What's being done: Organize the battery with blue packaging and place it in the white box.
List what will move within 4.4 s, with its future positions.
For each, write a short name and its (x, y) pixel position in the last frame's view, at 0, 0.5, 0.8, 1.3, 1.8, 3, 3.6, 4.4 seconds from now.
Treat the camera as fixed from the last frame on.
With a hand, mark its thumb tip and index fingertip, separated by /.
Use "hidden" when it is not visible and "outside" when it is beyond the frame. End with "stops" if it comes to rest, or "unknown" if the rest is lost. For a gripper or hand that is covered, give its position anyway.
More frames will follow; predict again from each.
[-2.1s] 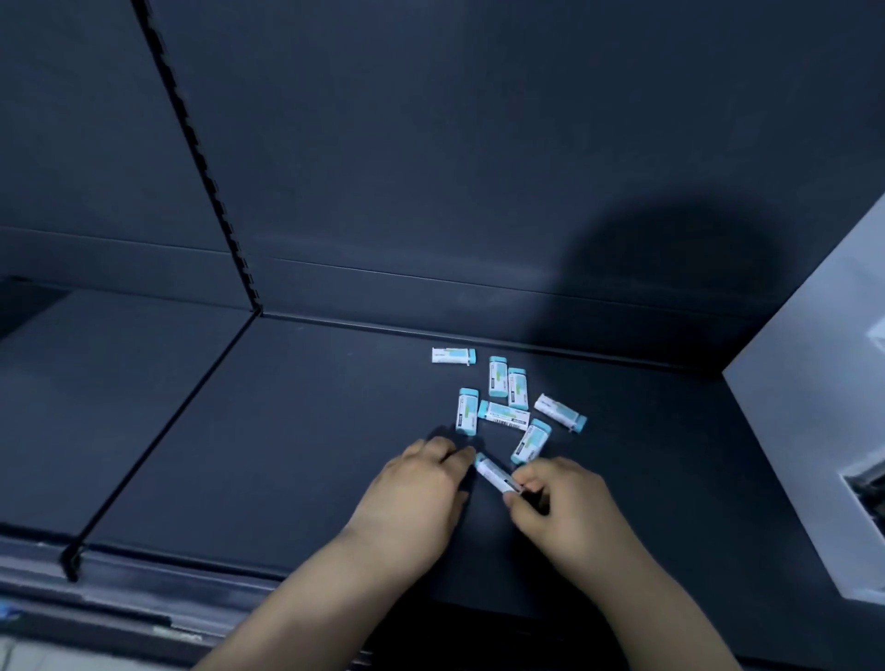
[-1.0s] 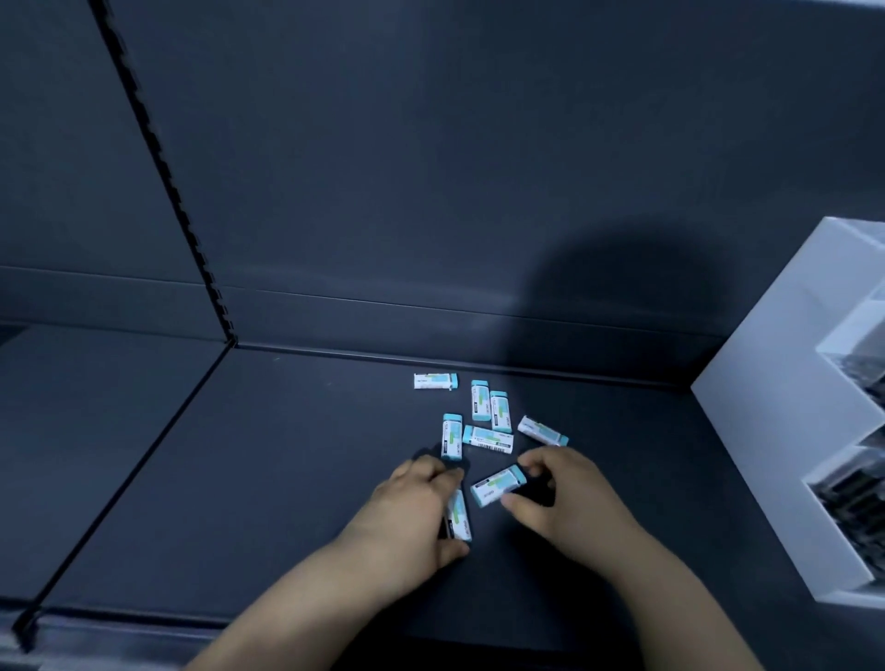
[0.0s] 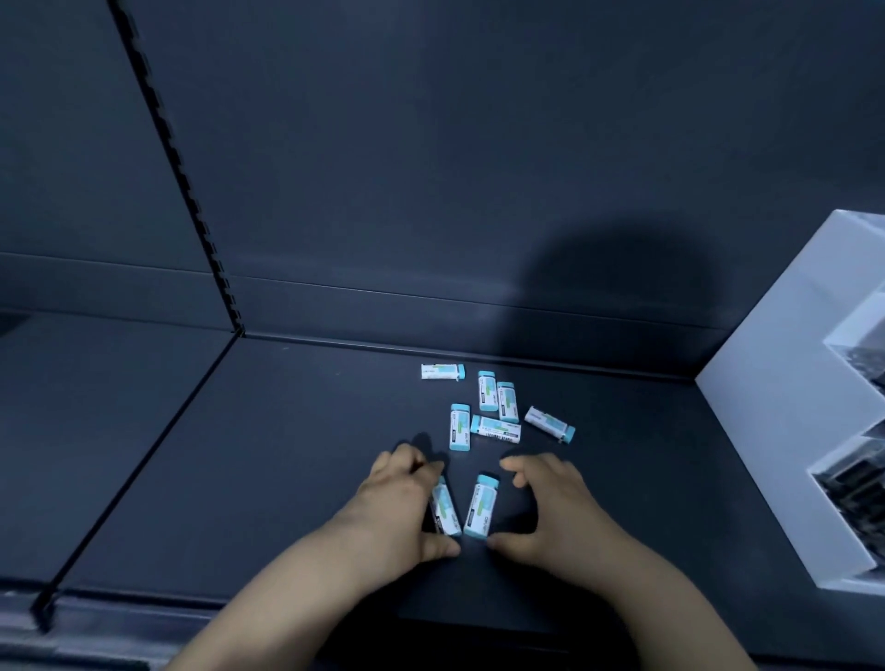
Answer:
small blue and white pack: (444, 508) (447, 509) (395, 509) (119, 505) (39, 495) outside stops
small blue and white pack: (481, 505) (478, 501) (417, 501) (109, 505) (18, 488) outside outside outside
left hand: (468, 534)/(452, 438) (469, 531)/(465, 451) (406, 535)/(413, 460) (39, 549)/(101, 463) outside/(14, 444) outside outside (13, 515)/(75, 439)
right hand: (483, 537)/(491, 455) (460, 526)/(458, 463) (397, 538)/(397, 455) (52, 550)/(95, 448) outside/(18, 433) outside outside (14, 492)/(78, 424)

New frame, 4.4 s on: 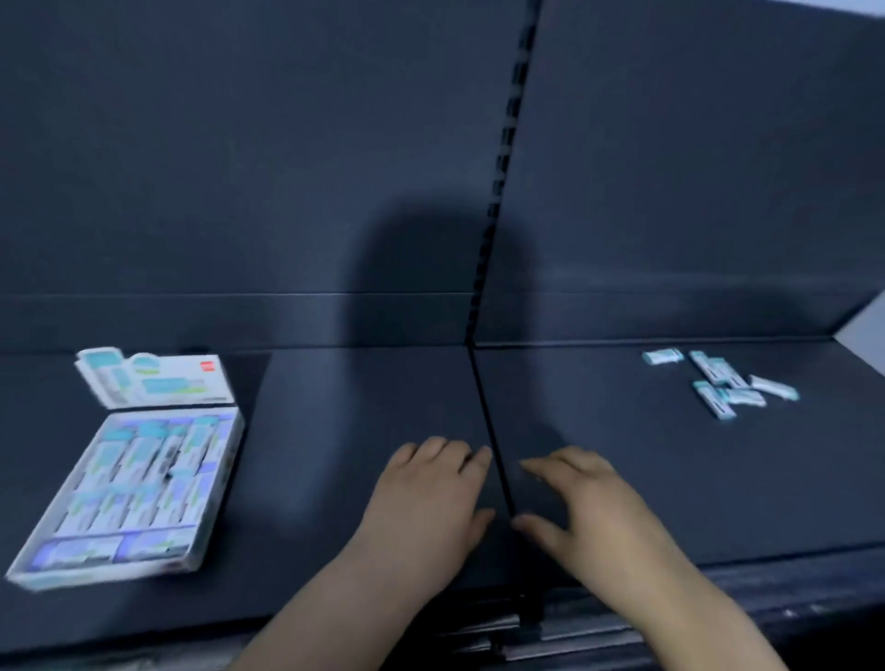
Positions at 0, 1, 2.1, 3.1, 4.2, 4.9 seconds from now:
small blue and white pack: (743, 397) (743, 397) (752, 447) (760, 443) (583, 480) (309, 528)
small blue and white pack: (714, 400) (714, 400) (714, 400) (763, 423) (627, 478) (361, 522)
left hand: (497, 529)/(489, 457) (781, 453)/(751, 407) (725, 431)/(716, 403) (737, 429)/(737, 392) (558, 529)/(575, 482) (274, 588)/(293, 512)
right hand: (502, 508)/(506, 442) (788, 475)/(768, 438) (749, 435)/(749, 435) (785, 409)/(771, 411) (627, 489)/(617, 475) (366, 543)/(351, 512)

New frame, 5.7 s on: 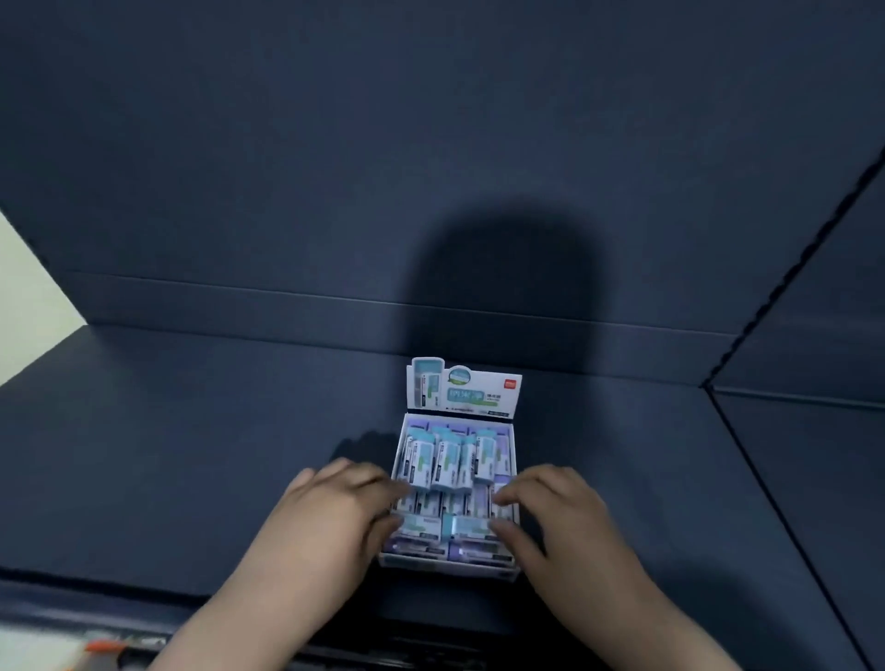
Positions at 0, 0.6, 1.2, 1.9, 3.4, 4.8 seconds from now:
small blue and white pack: (419, 527) (434, 539) (450, 552) hidden hidden hidden
small blue and white pack: (470, 527) (488, 547) (488, 547) hidden hidden hidden
left hand: (400, 534)/(413, 505) (465, 530)/(471, 529) (791, 624)/(779, 577) outside outside outside
right hand: (484, 515)/(481, 489) (535, 522)/(520, 491) (815, 594)/(815, 546) outside outside outside

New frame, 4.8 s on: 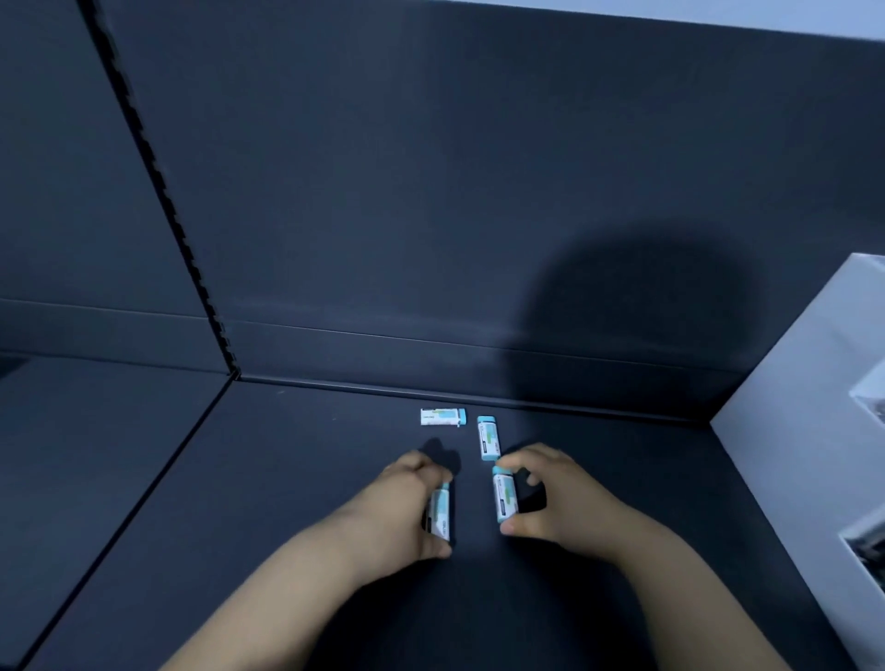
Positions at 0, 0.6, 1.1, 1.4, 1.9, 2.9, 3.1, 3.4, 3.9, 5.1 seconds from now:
small blue and white pack: (440, 512) (440, 524) (429, 530) (425, 527) (420, 529) (405, 535) (322, 536) (13, 535) outside outside
small blue and white pack: (505, 494) (484, 518) (481, 530) (482, 527) (457, 522) (444, 532) (350, 540) outside outside outside
left hand: (455, 540)/(458, 457) (457, 556)/(463, 479) (448, 555)/(455, 469) (438, 558)/(447, 469) (430, 560)/(447, 474) (423, 561)/(436, 474) (342, 566)/(362, 467) outside/(51, 487) outside outside
right hand: (496, 525)/(488, 464) (471, 554)/(460, 478) (470, 559)/(480, 487) (474, 541)/(484, 464) (423, 557)/(442, 475) (419, 565)/(422, 481) (321, 585)/(332, 484) outside outside outside

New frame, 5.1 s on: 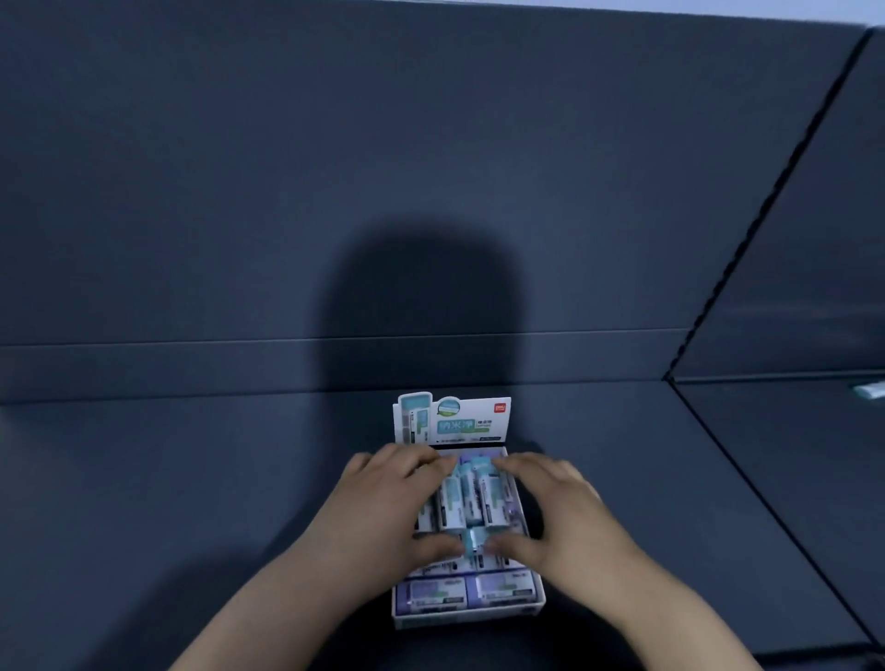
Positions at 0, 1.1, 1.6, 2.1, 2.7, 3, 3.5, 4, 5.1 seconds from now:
small blue and white pack: (870, 390) (870, 390) (870, 390) (870, 390) (870, 390) (880, 391) (876, 400) outside outside
left hand: (477, 539)/(471, 430) (869, 513)/(830, 438) outside/(867, 436) outside outside (884, 398)/(875, 351) (884, 400)/(868, 381) outside outside
right hand: (475, 536)/(483, 441) outside/(856, 450) outside outside outside outside outside outside outside

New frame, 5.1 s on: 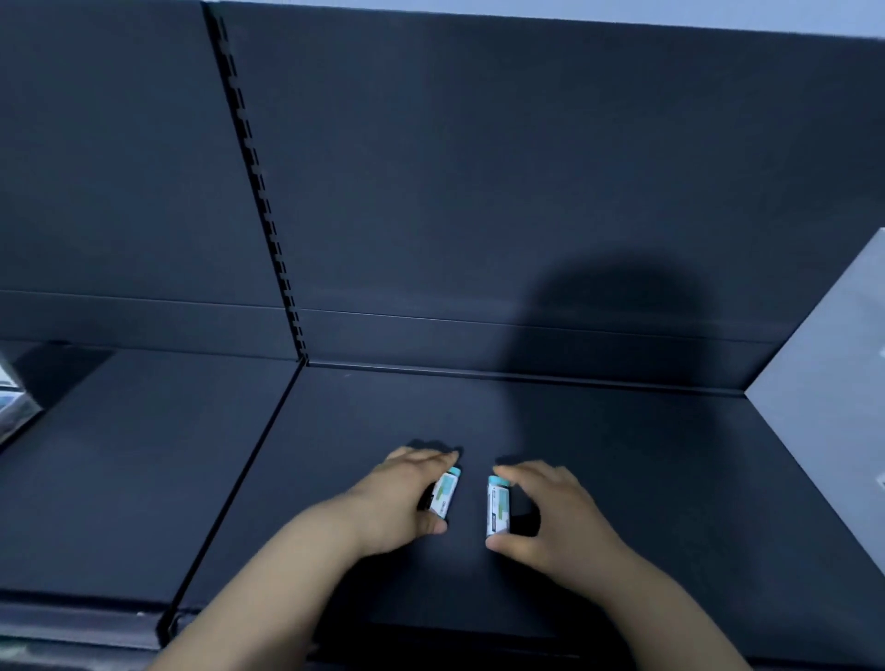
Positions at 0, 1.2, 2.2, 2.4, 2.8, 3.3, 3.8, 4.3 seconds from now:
small blue and white pack: (498, 505) outside outside outside outside stops
small blue and white pack: (444, 493) outside outside outside outside stops
white display box with lid: (14, 412) (14, 412) (14, 412) (14, 412) (14, 412) outside outside outside
left hand: (449, 516)/(460, 435) outside outside outside outside outside outside outside
right hand: (481, 539)/(482, 461) outside outside outside outside outside outside outside

